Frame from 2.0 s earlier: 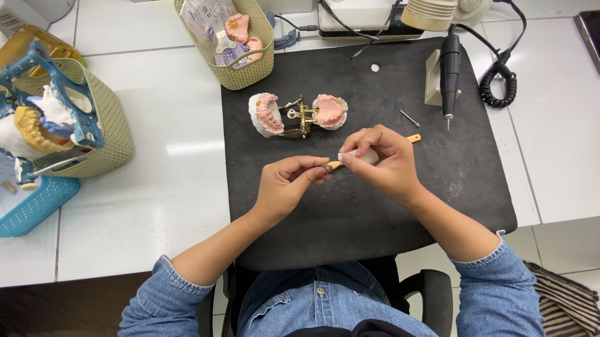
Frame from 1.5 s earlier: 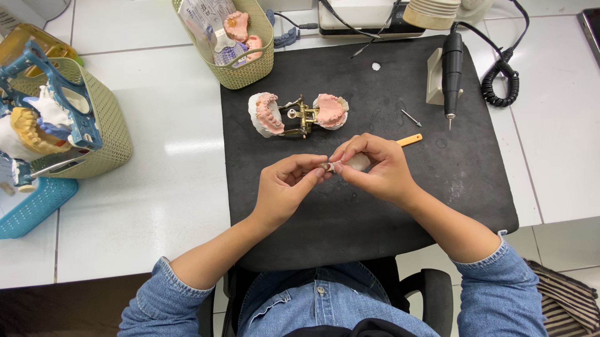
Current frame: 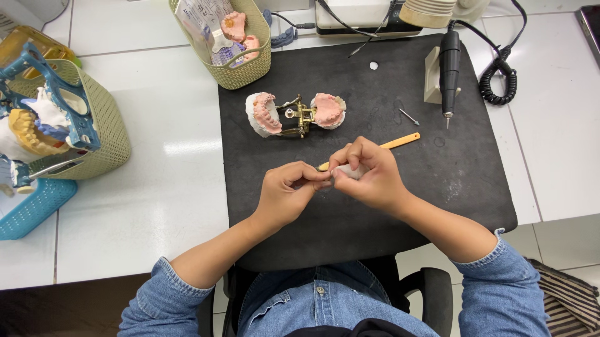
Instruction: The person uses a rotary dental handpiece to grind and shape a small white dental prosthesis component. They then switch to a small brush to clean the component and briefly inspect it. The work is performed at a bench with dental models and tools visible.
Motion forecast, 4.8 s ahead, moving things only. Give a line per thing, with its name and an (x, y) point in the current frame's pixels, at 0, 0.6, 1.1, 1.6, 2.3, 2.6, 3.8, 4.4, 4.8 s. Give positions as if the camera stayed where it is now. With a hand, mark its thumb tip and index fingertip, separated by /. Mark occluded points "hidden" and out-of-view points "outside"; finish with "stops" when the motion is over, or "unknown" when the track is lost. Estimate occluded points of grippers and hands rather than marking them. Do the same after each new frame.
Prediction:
yellow-handled toothbrush: (371, 151) (371, 151) (371, 151) (362, 154) (378, 157) (363, 169) (369, 167) (365, 167) (378, 152)
small white dental model piece: (349, 171) (345, 174) (364, 131) stops
tiny dental crown: hidden hidden (315, 165) (300, 161) (305, 164) (307, 169) (308, 172) (307, 176) (314, 184)
left hand: (324, 181)/(326, 178) (324, 181)/(326, 176) (309, 165)/(315, 156) (295, 164)/(300, 154) (301, 167)/(305, 160) (303, 172)/(307, 166) (304, 176)/(305, 171) (301, 180)/(302, 173) (305, 185)/(305, 180)
right hand: (335, 174)/(354, 166) (335, 173)/(359, 169) (358, 142)/(357, 132) (348, 157)/(332, 142) (346, 168)/(332, 158) (346, 168)/(337, 161) (346, 169)/(344, 165) (347, 174)/(345, 172) (349, 164)/(348, 161)

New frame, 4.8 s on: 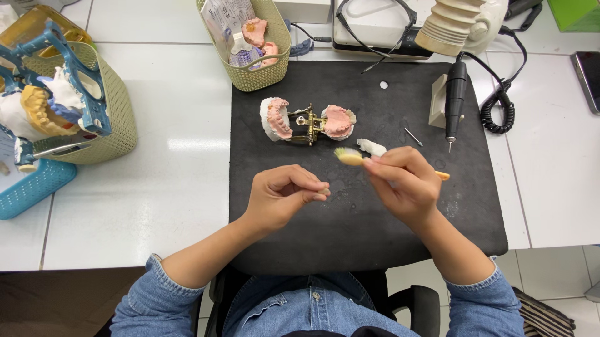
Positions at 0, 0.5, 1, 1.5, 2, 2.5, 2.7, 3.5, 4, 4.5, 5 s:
yellow-handled toothbrush: (392, 166) (377, 180) (365, 181) (371, 165) (366, 172) (367, 176) (364, 181) (364, 189) (378, 180) (371, 175) (361, 170)
tiny dental crown: (325, 192) (319, 178) (317, 179) (313, 176) (313, 173) (313, 173) (313, 177) (313, 189) (319, 187) (318, 182) (330, 181)
left hand: (315, 192)/(317, 187) (314, 185)/(316, 178) (313, 181)/(314, 173) (309, 179)/(310, 171) (311, 176)/(312, 169) (311, 177)/(311, 171) (311, 176)/(310, 169) (314, 186)/(313, 180) (314, 189)/(314, 183) (315, 187)/(313, 179) (326, 182)/(329, 176)
right hand: (361, 175)/(362, 172) (354, 185)/(356, 183) (351, 182)/(352, 175) (362, 175)/(366, 167) (355, 179)/(355, 171) (359, 179)/(358, 171) (358, 183)/(357, 177) (361, 188)/(363, 185) (355, 187)/(350, 175) (354, 184)/(345, 171) (338, 195)/(337, 181)

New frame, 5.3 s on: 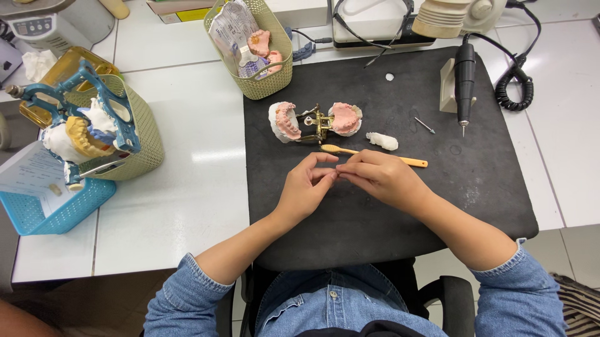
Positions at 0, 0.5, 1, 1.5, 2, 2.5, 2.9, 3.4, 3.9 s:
yellow-handled toothbrush: (374, 155) (374, 155) (374, 155) (374, 155) (374, 155) (374, 155) (374, 155) (369, 159) (384, 140)
brass articulator with pink dental casts: (315, 121) (315, 121) (315, 121) (315, 121) (315, 121) (316, 132) (315, 135) (289, 134) (297, 144)
left hand: (334, 175)/(335, 161) (342, 179)/(344, 178) (348, 187)/(348, 184) (346, 189)/(343, 185) (328, 162)/(334, 141) (309, 144)/(282, 106) (304, 142)/(289, 119) (272, 137)/(260, 123) (276, 148)/(268, 135)
right hand: (345, 179)/(341, 169) (358, 119)/(359, 114) (353, 118)/(353, 113) (352, 122)/(351, 114) (354, 125)/(356, 120) (345, 129)/(346, 122) (344, 128)/(345, 122) (346, 167)/(346, 157) (356, 136)/(349, 126)

